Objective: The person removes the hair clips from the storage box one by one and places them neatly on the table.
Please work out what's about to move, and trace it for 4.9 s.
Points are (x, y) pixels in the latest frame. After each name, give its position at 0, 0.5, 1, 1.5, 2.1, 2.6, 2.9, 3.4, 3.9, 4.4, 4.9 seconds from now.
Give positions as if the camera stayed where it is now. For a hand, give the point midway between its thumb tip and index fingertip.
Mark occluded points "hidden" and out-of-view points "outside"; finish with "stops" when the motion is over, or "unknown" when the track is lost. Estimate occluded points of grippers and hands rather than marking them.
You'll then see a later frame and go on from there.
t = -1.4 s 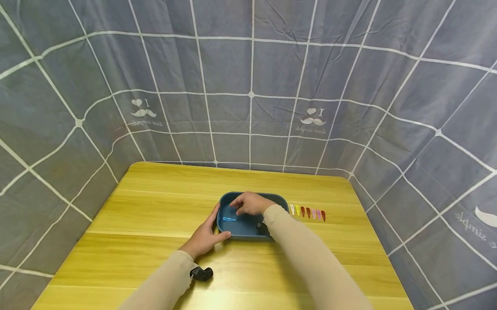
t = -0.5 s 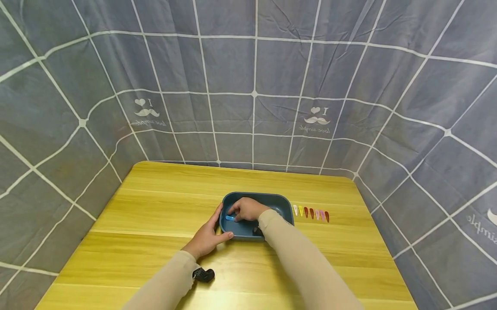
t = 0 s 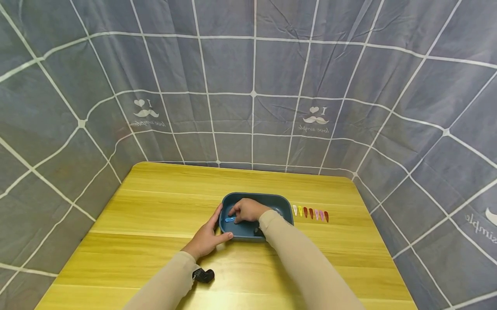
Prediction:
blue hair clip: (231, 220) (230, 220) (229, 219) (230, 220) (232, 215) (236, 207) (241, 202) (249, 196) (259, 192) (266, 191) (266, 194)
right hand: (229, 220) (228, 220) (227, 220) (227, 220) (230, 216) (231, 207) (238, 204) (248, 198) (256, 193) (264, 194) (264, 193)

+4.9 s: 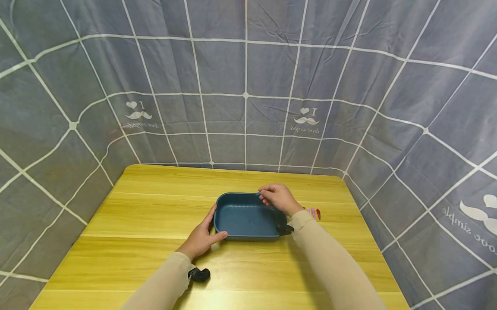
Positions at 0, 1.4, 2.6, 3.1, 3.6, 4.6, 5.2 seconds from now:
blue hair clip: (259, 194) hidden (322, 198) (326, 207) (326, 210) stops
right hand: (257, 193) (285, 184) (319, 197) (324, 207) (323, 210) stops

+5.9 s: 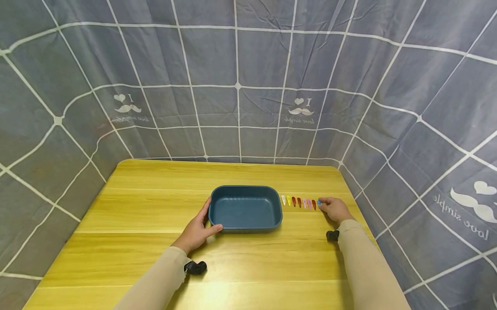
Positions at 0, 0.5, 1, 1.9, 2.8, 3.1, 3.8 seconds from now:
right hand: (318, 203) (318, 204) (318, 204) (317, 204) (323, 200) (323, 201) (308, 199)

